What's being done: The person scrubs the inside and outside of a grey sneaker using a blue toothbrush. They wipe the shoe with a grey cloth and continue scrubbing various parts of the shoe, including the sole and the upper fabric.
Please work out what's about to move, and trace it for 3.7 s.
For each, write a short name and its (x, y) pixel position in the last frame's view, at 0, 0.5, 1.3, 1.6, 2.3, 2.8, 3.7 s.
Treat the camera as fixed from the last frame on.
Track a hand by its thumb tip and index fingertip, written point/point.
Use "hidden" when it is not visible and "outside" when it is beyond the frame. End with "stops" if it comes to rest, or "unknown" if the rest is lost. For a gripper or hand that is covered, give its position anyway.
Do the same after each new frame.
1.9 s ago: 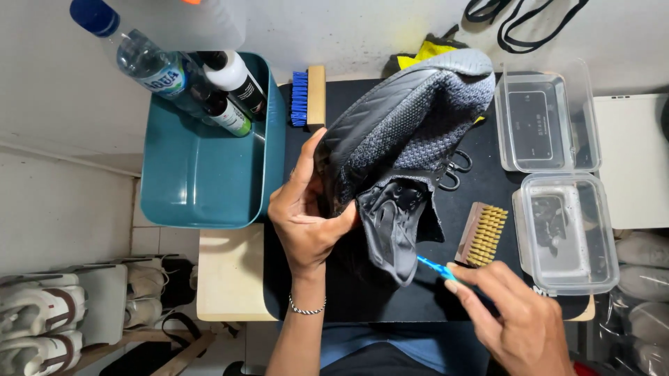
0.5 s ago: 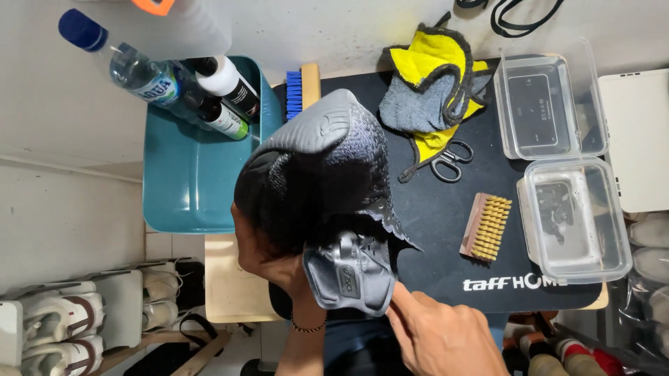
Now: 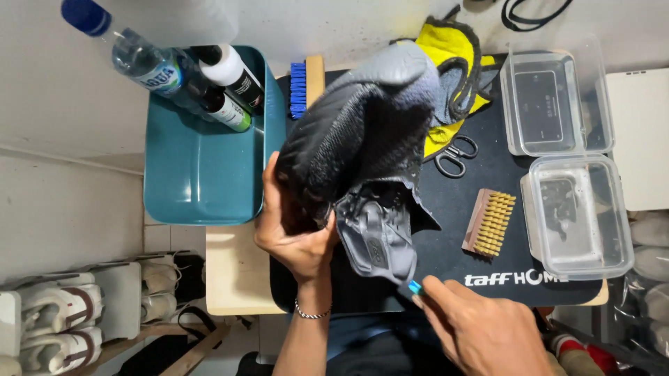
grey knit sneaker: (361, 155) (398, 151) (359, 138) (374, 132) (351, 129) (304, 158) (269, 180)
blue toothbrush: (416, 289) (423, 293) (433, 301) (439, 288) (427, 297) (407, 310) (429, 311)
left hand: (329, 198)/(272, 158) (356, 202)/(308, 161) (337, 189)/(273, 149) (343, 183)/(283, 147) (339, 184)/(268, 144) (324, 215)/(218, 179) (306, 220)/(216, 195)
right hand: (421, 304)/(435, 294) (428, 308)/(450, 311) (443, 323)/(446, 318) (445, 307)/(451, 302) (433, 317)/(439, 316) (402, 312)/(407, 328) (439, 319)/(434, 326)

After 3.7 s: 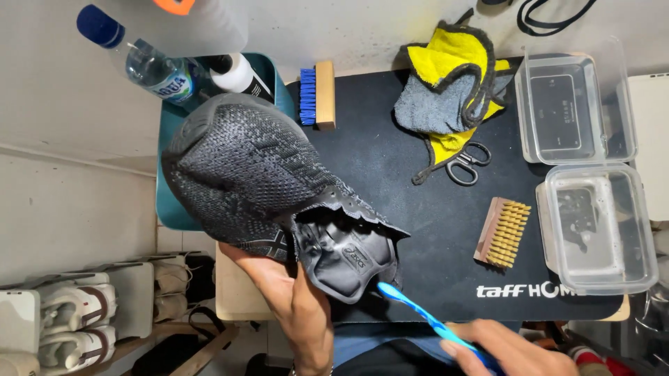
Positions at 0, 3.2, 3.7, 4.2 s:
blue toothbrush: (437, 326) (456, 309) (458, 306) (450, 304)
right hand: (447, 334)/(441, 341) (469, 320)/(459, 281) (475, 326)/(468, 288) (457, 316)/(457, 301)

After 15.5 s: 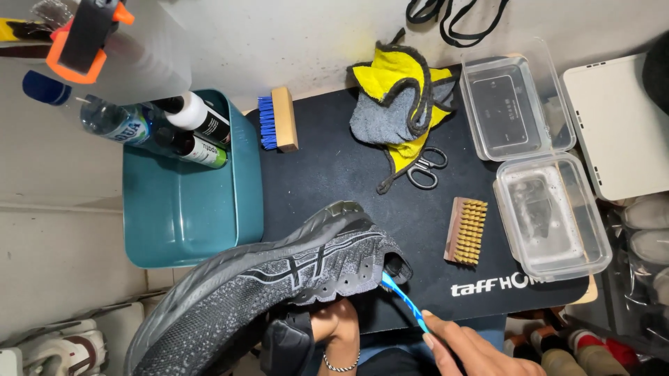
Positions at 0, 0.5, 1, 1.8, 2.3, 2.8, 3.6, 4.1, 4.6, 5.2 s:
grey knit sneaker: hidden hidden (270, 296) (265, 254) (287, 226) (303, 186) (360, 142) (362, 142) (359, 147) (352, 149)
blue toothbrush: (420, 319) (400, 327) (415, 320) (445, 292) (438, 276) (441, 276) (418, 255) (410, 260) (413, 271) (404, 271)
right hand: (431, 328)/(421, 309) (416, 331)/(404, 312) (427, 327)/(417, 318) (462, 299)/(453, 289) (452, 295)/(465, 283) (457, 296)/(476, 290) (425, 274)/(448, 272) (418, 276)/(440, 276) (421, 290)/(440, 286) (408, 284)/(424, 277)

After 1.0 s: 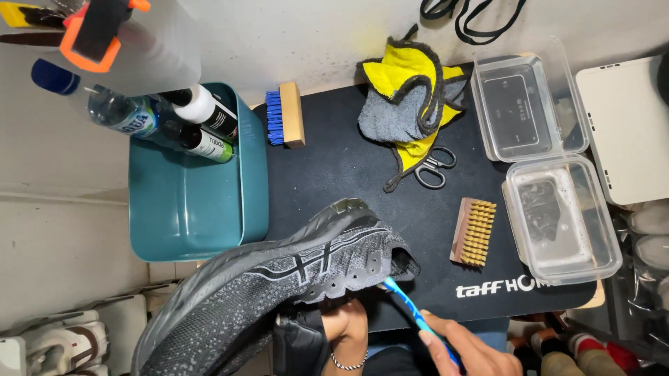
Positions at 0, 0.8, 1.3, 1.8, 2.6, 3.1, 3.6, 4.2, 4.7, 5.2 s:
grey knit sneaker: (272, 292) (268, 250) (291, 223) (310, 182) (372, 138) (375, 138) (371, 143) (364, 145) (359, 143) (370, 125)
blue toothbrush: (420, 320) (452, 292) (445, 275) (447, 276) (424, 254) (415, 259) (419, 270) (409, 270) (421, 250) (417, 248)
left hand: (379, 373)/(357, 367) (374, 336)/(350, 329) (355, 292)/(320, 281) (300, 219)/(238, 223) (356, 170)/(309, 130) (353, 171)/(313, 123) (353, 179)/(310, 132) (345, 181)/(297, 140) (347, 173)/(301, 137) (355, 149)/(312, 107)
right hand: (432, 327)/(422, 317) (470, 299)/(460, 289) (459, 295)/(472, 283) (463, 297)/(482, 291) (431, 274)/(454, 272) (424, 275)/(446, 276) (427, 290)/(446, 286) (413, 283)/(430, 276) (426, 267)/(451, 268) (425, 269)/(451, 268)

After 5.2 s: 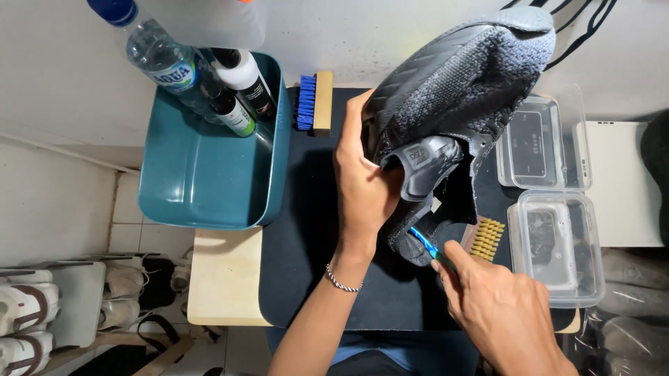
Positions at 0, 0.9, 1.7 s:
grey knit sneaker: (450, 120) (452, 100) (459, 128)
blue toothbrush: (434, 252) (461, 269) (437, 284)
left hand: (428, 140)/(393, 92) (408, 135)/(394, 69) (434, 149)/(396, 101)
right hand: (439, 273)/(464, 275) (468, 292)/(479, 293) (441, 298)/(455, 301)

